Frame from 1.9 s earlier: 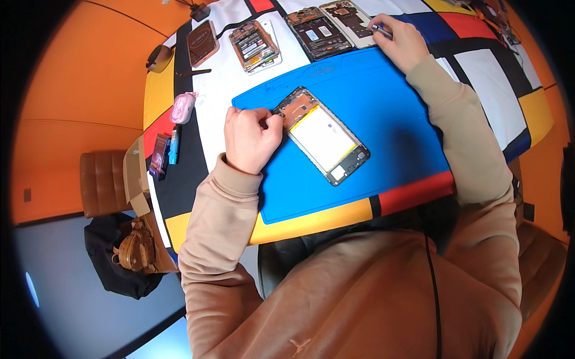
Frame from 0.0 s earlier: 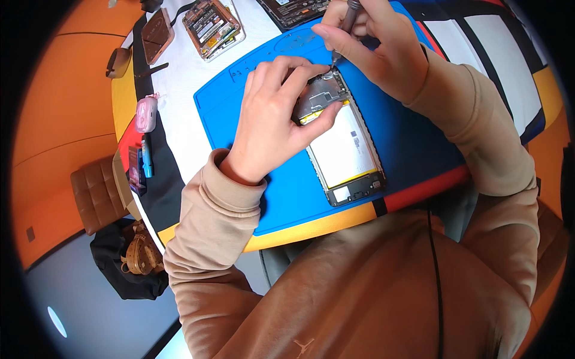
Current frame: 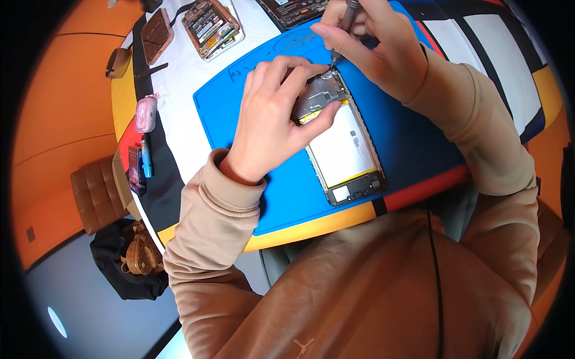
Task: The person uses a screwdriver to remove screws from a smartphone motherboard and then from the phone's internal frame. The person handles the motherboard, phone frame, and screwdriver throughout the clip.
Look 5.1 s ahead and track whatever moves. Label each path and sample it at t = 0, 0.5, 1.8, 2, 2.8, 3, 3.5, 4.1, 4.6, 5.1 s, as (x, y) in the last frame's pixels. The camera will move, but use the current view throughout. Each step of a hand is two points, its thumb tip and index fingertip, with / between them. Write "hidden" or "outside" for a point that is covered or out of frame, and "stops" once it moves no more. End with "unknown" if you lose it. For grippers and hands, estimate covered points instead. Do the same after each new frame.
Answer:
gray precision screwdriver: (346, 25) (340, 19) (347, 22) (346, 24) (346, 23) (347, 23) (337, 28) (350, 42) (351, 40) (362, 10)
left hand: (332, 108)/(324, 75) (319, 101)/(320, 71) (323, 100)/(318, 70) (325, 98)/(325, 73) (325, 96)/(319, 72) (320, 96)/(318, 70) (320, 87)/(314, 75) (313, 86)/(308, 77) (305, 81)/(303, 66) (304, 85)/(309, 69)
right hand: (324, 33)/outside (319, 36)/(306, 8) (330, 34)/(330, 18) (329, 37)/(331, 21) (327, 28)/(335, 14) (332, 28)/(339, 12) (316, 27)/(337, 6) (320, 81)/(318, 69) (314, 65)/(315, 56) (341, 22)/(338, 17)

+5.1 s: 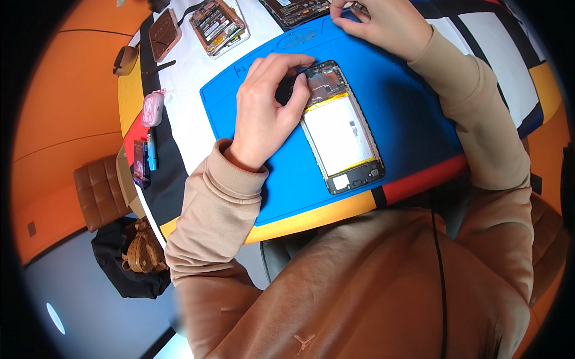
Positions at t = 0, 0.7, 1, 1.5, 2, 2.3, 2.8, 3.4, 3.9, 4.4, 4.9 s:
gray precision screwdriver: (359, 10) (360, 26) (360, 28) (355, 30) (343, 29) (347, 30) (345, 29) (346, 27) stops
left hand: (305, 80)/(310, 66) (329, 99)/(325, 69) stops
right hand: (340, 22)/(337, 17) (329, 15)/(321, 3) (327, 15)/(325, 1) (317, 29)/(316, 18) (330, 35)/(332, 23) (335, 40)/(335, 29) (337, 41)/(335, 25) (334, 40)/(335, 21) (339, 41)/(335, 20) (338, 39)/(333, 16) (340, 36)/(340, 18)

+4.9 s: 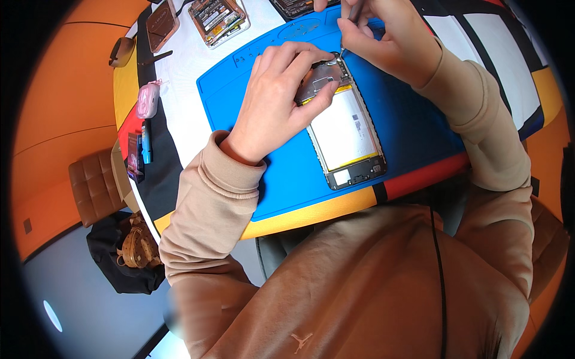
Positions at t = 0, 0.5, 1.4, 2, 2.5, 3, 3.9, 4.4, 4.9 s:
gray precision screwdriver: (353, 15) (355, 11) (353, 31) (352, 32) (352, 42) (354, 29) (354, 41) (347, 46) outside
left hand: (332, 91)/(326, 63) (329, 88)/(324, 64) (313, 71)/(309, 59) (310, 68)/(308, 57) stops
right hand: (345, 27)/(346, 8) (344, 18)/outside (320, 65)/(322, 51) (322, 59)/(322, 51) (322, 60)/(315, 50) (331, 43)/(328, 36) (333, 63)/(332, 58) (325, 61)/(324, 58) (349, 1)/(350, 4)

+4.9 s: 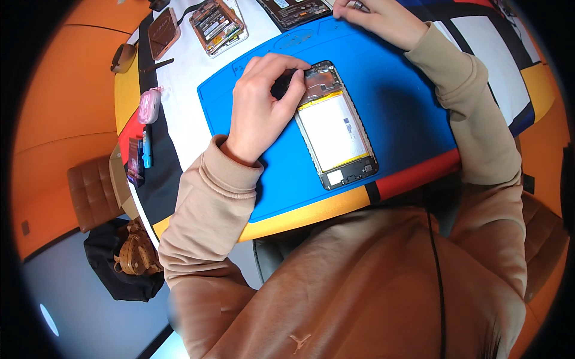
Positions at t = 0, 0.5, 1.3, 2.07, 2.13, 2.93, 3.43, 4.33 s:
gray precision screwdriver: (357, 6) (348, 40) (350, 45) (346, 50) (344, 51) (348, 44) (348, 46) (352, 41)
left hand: (301, 76)/(303, 68) (322, 99)/(319, 69) (318, 93)/(316, 69) stops
right hand: (340, 12)/(342, 14) (315, 23)/(306, 13) (311, 47)/(303, 32) (313, 56)/(307, 42) (314, 60)/(312, 46) (336, 60)/(338, 42) (338, 60)/(339, 38) (345, 59)/(345, 32)

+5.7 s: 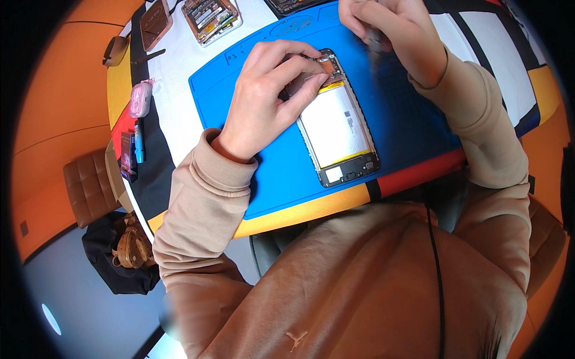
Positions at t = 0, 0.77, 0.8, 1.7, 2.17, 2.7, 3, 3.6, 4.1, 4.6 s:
gray precision screwdriver: (374, 45) (351, 33) (352, 33) (400, 35) (351, 21) (336, 45) (337, 41) (313, 48) (335, 45) (333, 45)
left hand: (320, 84)/(317, 73) (305, 67)/(305, 53) (305, 68)/(305, 53) (288, 66)/(304, 55) (297, 75)/(309, 54) (308, 81)/(309, 57) (310, 83)/(313, 61) (307, 70)/(307, 52) (308, 64)/(311, 54) (299, 61)/(309, 50)
right hand: (346, 16)/outside (315, 56)/(318, 48) (316, 55)/(318, 48) outside (327, 23)/outside (309, 45)/outside (311, 55)/(293, 22) (302, 62)/(294, 49) (325, 52)/(327, 44) (326, 51)/(329, 26)

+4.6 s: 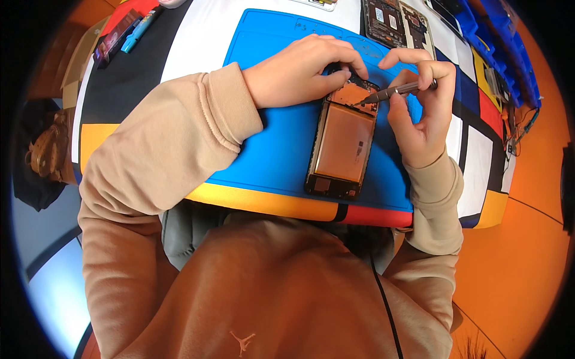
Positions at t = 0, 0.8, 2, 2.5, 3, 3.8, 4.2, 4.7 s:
gray precision screwdriver: (398, 91) (418, 84) (402, 86) (429, 72) (434, 97) (403, 75) (400, 76) (385, 61)
left hand: (348, 75)/(361, 73) (351, 84)/(363, 76) (352, 71)/(358, 64) (352, 66)/(357, 60) (341, 50)/(352, 52) (335, 61)/(356, 64) stops
right hand: (385, 88)/(413, 80) (412, 75)/(447, 76) (362, 73)/(362, 71) (401, 71)/(403, 70) (441, 51)/(425, 46) (408, 63)/(418, 43) (398, 64)/(409, 49) (371, 53)/(391, 46)

